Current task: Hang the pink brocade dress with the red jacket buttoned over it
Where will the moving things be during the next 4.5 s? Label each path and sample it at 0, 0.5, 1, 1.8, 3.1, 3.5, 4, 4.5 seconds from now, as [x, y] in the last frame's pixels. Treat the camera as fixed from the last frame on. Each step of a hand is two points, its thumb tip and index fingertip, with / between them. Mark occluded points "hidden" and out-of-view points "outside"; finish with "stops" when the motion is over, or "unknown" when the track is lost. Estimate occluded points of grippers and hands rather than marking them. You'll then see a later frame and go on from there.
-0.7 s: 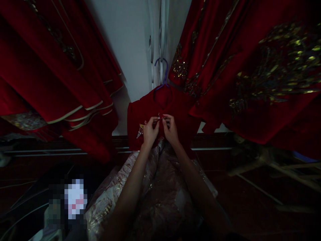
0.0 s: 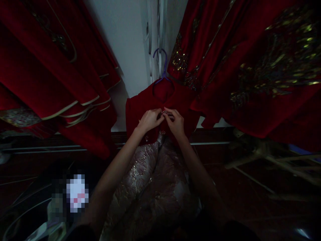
left hand: [163, 115]/[163, 116] [162, 117]/[163, 117] [165, 110]/[166, 110] [148, 126]/[152, 124] [140, 125]/[138, 122] [144, 126]/[143, 122] [144, 123]/[143, 120] [144, 122]/[144, 121]
right hand: [166, 114]/[164, 108] [166, 115]/[164, 108] [171, 132]/[175, 119] [160, 146]/[154, 138] [162, 135]/[166, 132] [156, 129]/[159, 125] [147, 122]/[145, 121] [147, 122]/[145, 120]

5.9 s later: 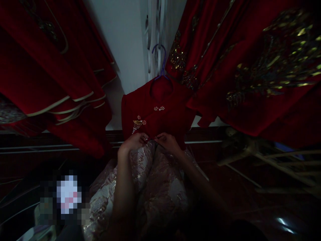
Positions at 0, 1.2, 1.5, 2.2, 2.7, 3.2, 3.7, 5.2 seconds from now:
left hand: [145, 145]/[149, 140] [147, 137]/[144, 139] [147, 138]/[145, 140] [142, 139]/[144, 141] [140, 137]/[142, 137] [147, 140]/[145, 139] [147, 139]/[146, 139] [156, 137]/[154, 135]
right hand: [156, 140]/[158, 138] [149, 135]/[152, 135] [150, 136]/[152, 136] [147, 140]/[149, 139] [161, 140]/[161, 138] [156, 142]/[154, 138] [154, 145]/[152, 136] [157, 144]/[158, 140]

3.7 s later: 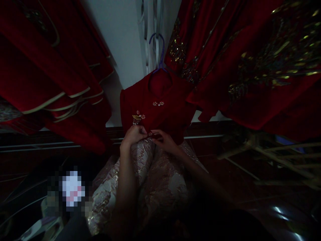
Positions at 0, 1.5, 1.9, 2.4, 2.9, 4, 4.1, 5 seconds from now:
red jacket with jeweled buttons: [157, 110] [158, 110] [158, 110] [158, 110] [161, 110] [163, 109] [164, 109] [162, 87]
left hand: [146, 135]/[146, 135] [155, 133]/[153, 131] [141, 117]/[141, 117] [142, 118]/[141, 118] [164, 108]/[164, 99] [161, 104]/[161, 104] [159, 105]/[159, 105] unknown
right hand: [154, 140]/[152, 132] [157, 140]/[157, 136] [157, 141]/[157, 137] [156, 142]/[156, 139] [161, 141]/[167, 140] [162, 145]/[158, 138] [162, 121]/[160, 116] [189, 82]/[189, 88]

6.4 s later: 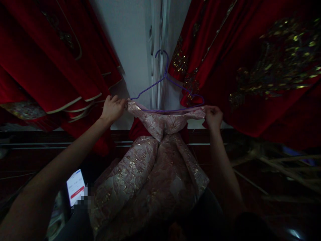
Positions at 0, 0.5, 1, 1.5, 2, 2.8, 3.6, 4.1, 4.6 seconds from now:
pink brocade dress: [155, 173] [155, 171] [158, 174] [158, 176] [158, 172] [158, 172] [155, 169] [154, 168] [155, 166]
left hand: [124, 105]/[124, 106] [144, 121]/[148, 120] [170, 121]/[170, 120] [162, 125]/[163, 126] [171, 124]/[170, 126] [167, 124]/[167, 126] [119, 106]/[120, 107] [121, 101]/[122, 103] [142, 90]/[142, 94]
right hand: [207, 108]/[206, 109] [192, 121]/[191, 120] [211, 115]/[209, 114] [211, 114]/[209, 114] [192, 93]/[190, 93] [189, 92]/[185, 97] [189, 91]/[191, 102] [189, 91]/[193, 103] [184, 83]/[180, 91]

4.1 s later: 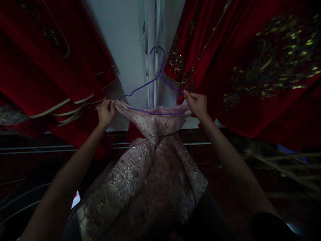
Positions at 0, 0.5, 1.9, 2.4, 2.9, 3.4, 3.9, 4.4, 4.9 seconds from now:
red jacket with jeweled buttons: [135, 132] [135, 132] [136, 133] [126, 121] [136, 115] [135, 112] [136, 115] [139, 108] [141, 111]
pink brocade dress: [150, 173] [149, 171] [155, 175] [159, 171] [155, 174] [146, 182] stops
left hand: [114, 102]/[116, 104] [137, 90]/[137, 94] [139, 131]/[138, 129] [121, 98]/[120, 97] [152, 79]/[149, 85] [147, 89]/[145, 92] [146, 90]/[146, 92] unknown
right hand: [185, 92]/[189, 104] [180, 83]/[176, 91] [173, 88]/[172, 90] [174, 87]/[173, 91] [169, 86]/[169, 93] [155, 99]/[156, 103] [157, 97]/[162, 96] [180, 83]/[180, 83] [210, 93]/[209, 85]

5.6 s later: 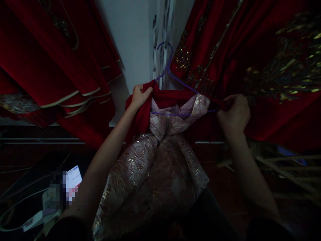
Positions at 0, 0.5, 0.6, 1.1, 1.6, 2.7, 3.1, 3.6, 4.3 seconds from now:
red jacket with jeweled buttons: [149, 104] [163, 97] [167, 104] [162, 108] [162, 109] [164, 109] [164, 109] [164, 111] [164, 112]
left hand: [152, 89]/[145, 95] [152, 92]/[153, 94] [150, 91]/[151, 91] [160, 116]/[160, 112] [158, 116]/[154, 112] [163, 116]/[163, 116] [165, 118]/[167, 115] [165, 132]/[165, 122] [155, 132]/[157, 130]
right hand: [223, 111]/[226, 101] [189, 96]/[189, 95] [170, 102]/[170, 99] [161, 111]/[162, 105] [164, 113]/[163, 110] [166, 114]/[163, 106] [167, 115]/[168, 107] [175, 134]/[174, 123] [151, 128]/[151, 123]

